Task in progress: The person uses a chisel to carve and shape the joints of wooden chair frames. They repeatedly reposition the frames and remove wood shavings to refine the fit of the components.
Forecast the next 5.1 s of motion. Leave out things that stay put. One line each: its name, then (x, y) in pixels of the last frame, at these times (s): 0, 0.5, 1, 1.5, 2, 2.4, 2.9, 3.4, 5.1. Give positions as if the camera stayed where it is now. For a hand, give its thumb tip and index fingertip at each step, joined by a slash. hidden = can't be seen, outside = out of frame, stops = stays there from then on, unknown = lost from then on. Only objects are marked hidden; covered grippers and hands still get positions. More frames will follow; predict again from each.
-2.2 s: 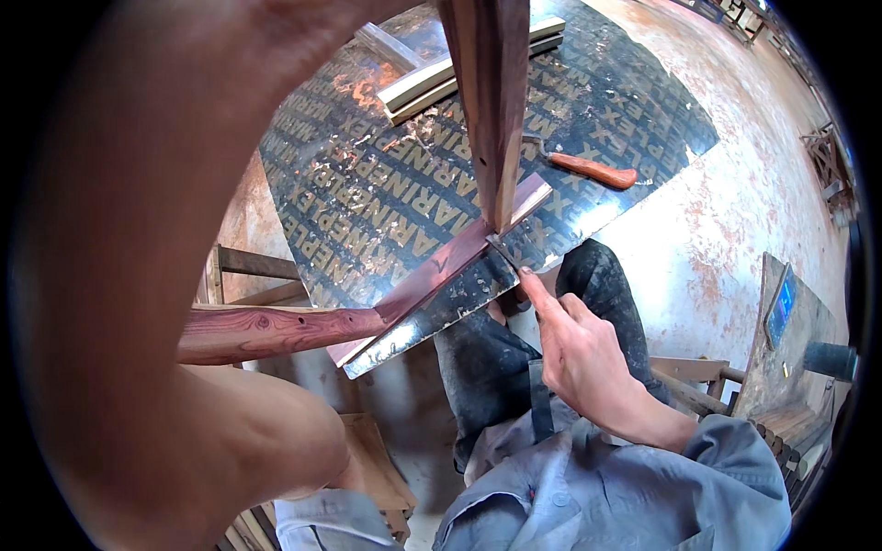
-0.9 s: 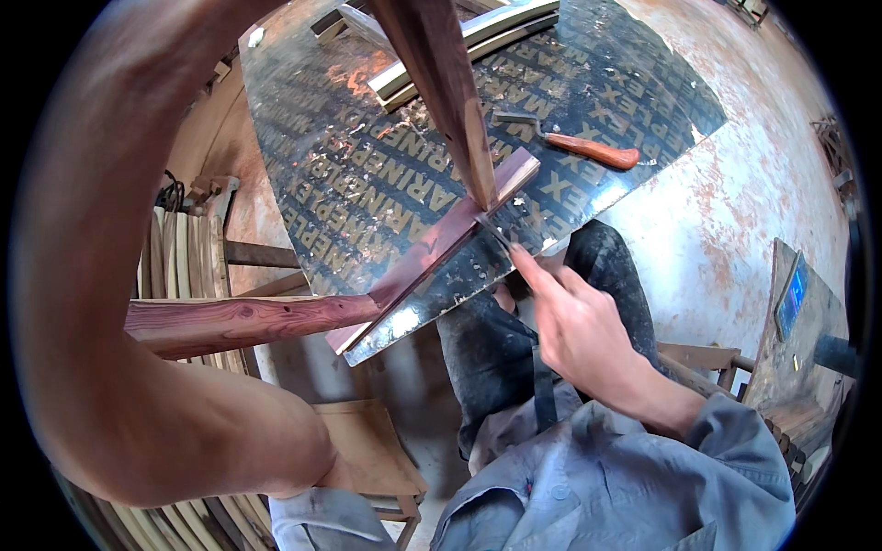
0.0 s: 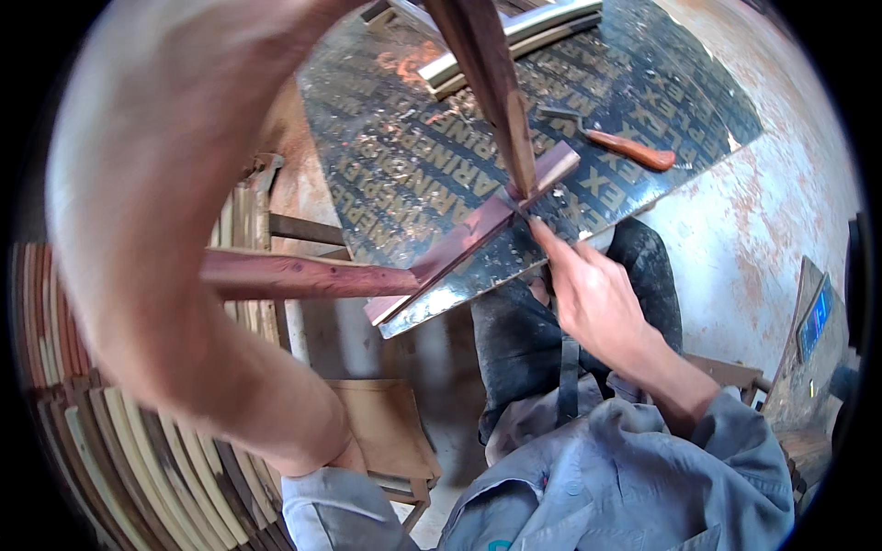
reddish wooden chair frame: (283, 275) (278, 245) (288, 208) (286, 203) (297, 204) (290, 213) (286, 215) (285, 211) (290, 219)
straight chisel with wooden handle: (525, 215) (496, 274) (482, 269) (484, 263) (477, 272) (484, 264) (479, 244) (474, 230) (480, 265)
left hand: outside/(281, 35) outside (260, 81)/(220, 63) (253, 84)/(210, 84) (255, 101)/(207, 94) (248, 103)/(201, 95) (241, 110)/(188, 96) (248, 109)/(201, 86) (256, 104)/(197, 86)
right hand: (559, 277)/(538, 228) (544, 319)/(515, 279) (530, 320)/(498, 275) (527, 313)/(496, 269) (529, 331)/(491, 281) (529, 319)/(498, 270) (554, 245)/(497, 234) (543, 239)/(492, 228) (532, 313)/(489, 269)

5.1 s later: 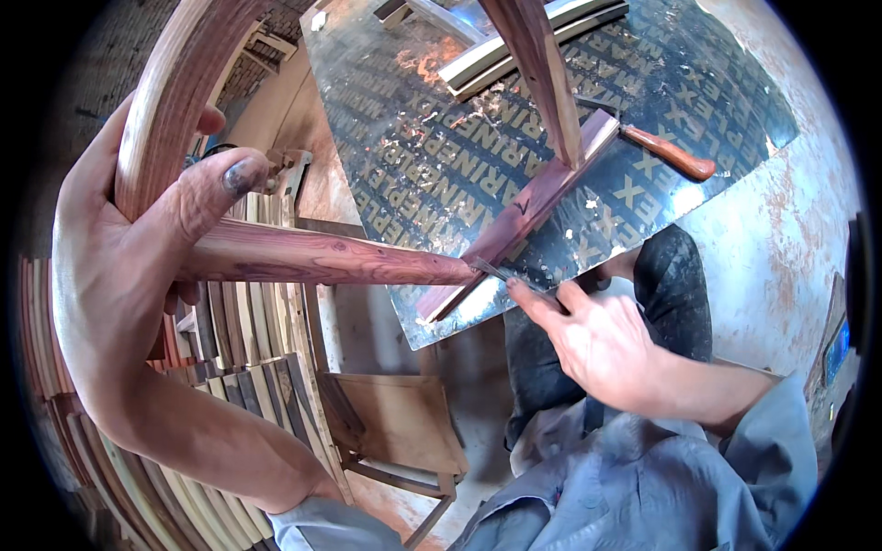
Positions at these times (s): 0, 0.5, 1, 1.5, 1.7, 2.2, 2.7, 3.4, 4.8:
reddish wooden chair frame: (310, 258) (324, 262) (321, 262) (318, 247) (326, 249) (327, 249) (333, 247) (334, 260) (305, 259)
straight chisel with wooden handle: (513, 280) (503, 293) (506, 291) (491, 280) (498, 289) (501, 290) (494, 281) (490, 290) (489, 277)
left hand: (258, 148)/(201, 119) (257, 152)/(197, 126) (272, 154)/(210, 132) (260, 141)/(210, 130) (268, 140)/(215, 131) (268, 148)/(206, 130) (257, 137)/(208, 122) (219, 175)/(178, 148) (253, 139)/(204, 124)
right hand: (563, 331)/(522, 284) (543, 349)/(517, 293) (538, 346)/(515, 290) (524, 333)/(501, 277) (529, 339)/(510, 284) (530, 336)/(507, 280) (530, 330)/(505, 273) (523, 318)/(491, 287) (535, 337)/(503, 281)

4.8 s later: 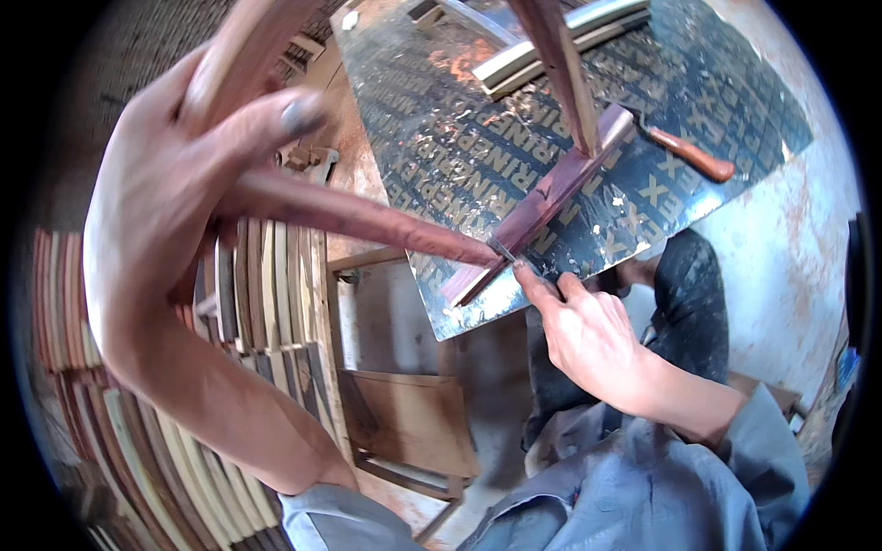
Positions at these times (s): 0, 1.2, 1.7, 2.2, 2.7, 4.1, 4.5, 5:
reddish wooden chair frame: (351, 218) (375, 213) (393, 209) (381, 219) (391, 211) (370, 219) (390, 220) (408, 234)
straight chisel with wooden handle: (518, 264) (482, 278) (491, 283) (496, 293) (492, 288) (697, 98) (718, 126) (718, 126)
bent scraper with orange handle: (678, 147) (678, 147) (678, 147) (678, 147) (678, 147) (678, 147) (682, 150) (665, 169)
left hand: (319, 93)/(258, 87) (400, 242)/(357, 228) (415, 275)/(376, 251) (410, 262)/(364, 234) (420, 276)/(376, 244) (329, 94)/(282, 78) (300, 86)/(264, 101) (276, 131)/(228, 81)
right hand: (561, 326)/(532, 268) (541, 334)/(516, 275) (542, 337)/(516, 278) (544, 336)/(519, 282) (541, 327)/(516, 275) (699, 130)/(695, 103) (694, 179)/(694, 151) (664, 225)/(655, 166)

